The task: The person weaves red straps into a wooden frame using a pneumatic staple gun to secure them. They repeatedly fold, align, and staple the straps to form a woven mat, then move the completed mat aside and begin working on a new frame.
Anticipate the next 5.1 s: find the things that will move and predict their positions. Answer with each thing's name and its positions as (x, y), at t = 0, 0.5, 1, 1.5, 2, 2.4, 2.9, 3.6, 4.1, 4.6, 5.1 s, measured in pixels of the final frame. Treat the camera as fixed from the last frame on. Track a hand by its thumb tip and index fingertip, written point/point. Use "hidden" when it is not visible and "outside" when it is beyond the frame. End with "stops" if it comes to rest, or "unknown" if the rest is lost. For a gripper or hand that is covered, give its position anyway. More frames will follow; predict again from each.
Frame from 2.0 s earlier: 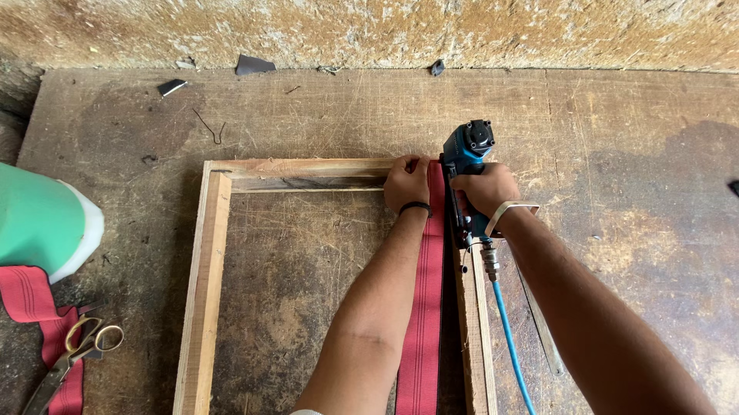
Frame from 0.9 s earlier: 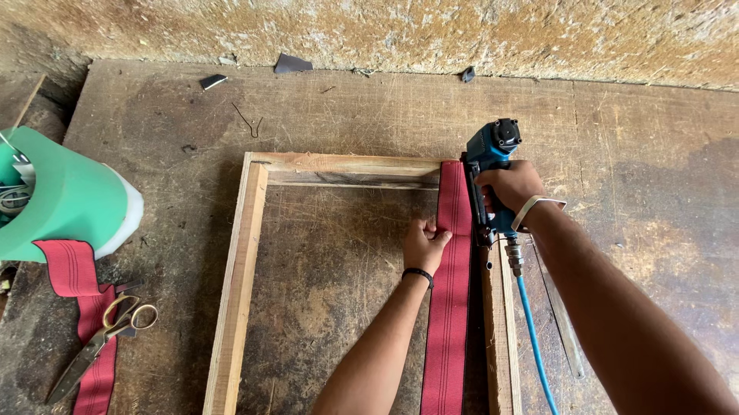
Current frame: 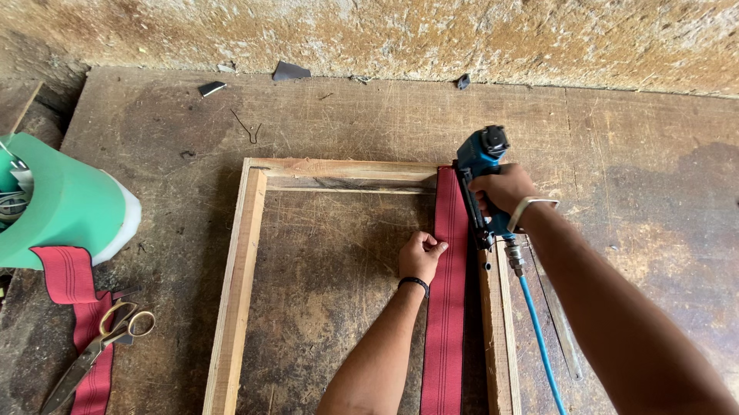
blue pneumatic staple gun: (485, 182) (554, 273) (559, 383) (559, 383) (559, 383) (559, 383) (559, 383) (559, 383) (559, 383) (547, 350) (557, 360)
red webbing strap: (446, 294) (454, 313) (457, 365) (451, 346) (458, 367) (458, 379) (458, 408) (450, 329) (460, 341) (448, 311) (452, 315)
rectangular wooden frame: (365, 302) (365, 302) (365, 302) (355, 300) (354, 317) (352, 311) (351, 326) (364, 350) (380, 370) (377, 402) (377, 402)
left hand: (445, 244)/(434, 244) (451, 247)/(436, 244) (469, 393)/(483, 383) (460, 382)/(471, 375) (466, 404)/(481, 414) outside outside outside outside outside outside
right hand: (472, 187)/(476, 190) (539, 278)/(560, 257) outside/(519, 393) outside outside outside outside outside outside (527, 399)/(566, 370) (546, 398)/(585, 367)

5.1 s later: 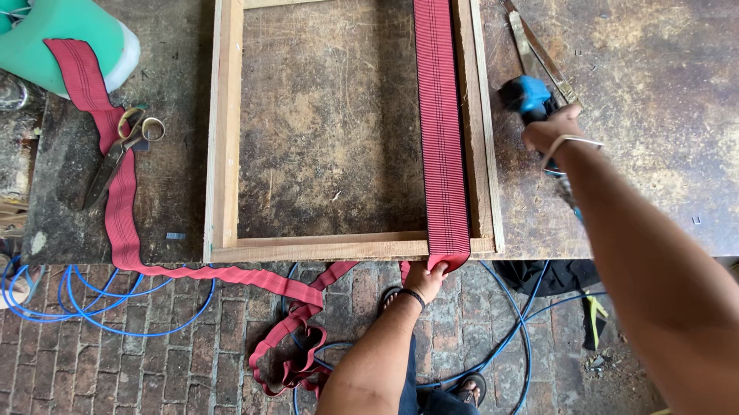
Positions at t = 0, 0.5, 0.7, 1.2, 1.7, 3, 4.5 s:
blue pneumatic staple gun: (537, 115) (522, 294) (515, 297) (502, 291) (491, 290) (547, 189) (585, 177)
red webbing strap: (441, 127) (444, 149) (447, 150) (454, 151) (460, 148) (421, 107) (435, 83)
red webbing strap: (120, 213) (120, 213) (120, 213) (120, 213) (120, 213) (120, 213) (109, 128)
left hand: (446, 263)/(443, 261) (448, 266)/(446, 264) (450, 267)/(449, 267) (453, 268)/(452, 268) (458, 267)/(460, 267) (470, 266)/(448, 237) (154, 172)/(134, 158)
right hand: (526, 151)/(567, 120) (509, 319)/(515, 325) (498, 321)/(506, 330) (481, 318)/(484, 313) (471, 319)/(477, 319) (538, 209)/(542, 183) (388, 192)/(437, 144)

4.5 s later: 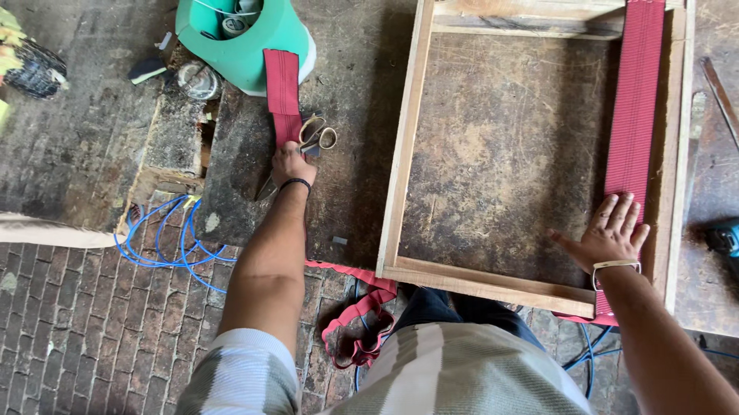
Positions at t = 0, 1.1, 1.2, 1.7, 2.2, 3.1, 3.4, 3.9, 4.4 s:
red webbing strap: (285, 121) (276, 124) (277, 135) (328, 247) (706, 383) outside outside outside outside
left hand: (306, 165)/(291, 149) (312, 164)/(294, 125) (311, 166)/(279, 143) (367, 234)/(371, 209) (567, 289)/(554, 245) (650, 282)/(656, 273) (644, 285)/(651, 257) (597, 248)/(600, 232) (600, 193)/(605, 193)
right hand: (550, 232)/(616, 195) (556, 230)/(629, 190) (557, 231)/(631, 190) (557, 218)/(632, 182) (611, 245)/(597, 231) (675, 291)/(710, 294) (683, 290)/(691, 264) (620, 247)/(622, 235) (633, 215)/(634, 199)

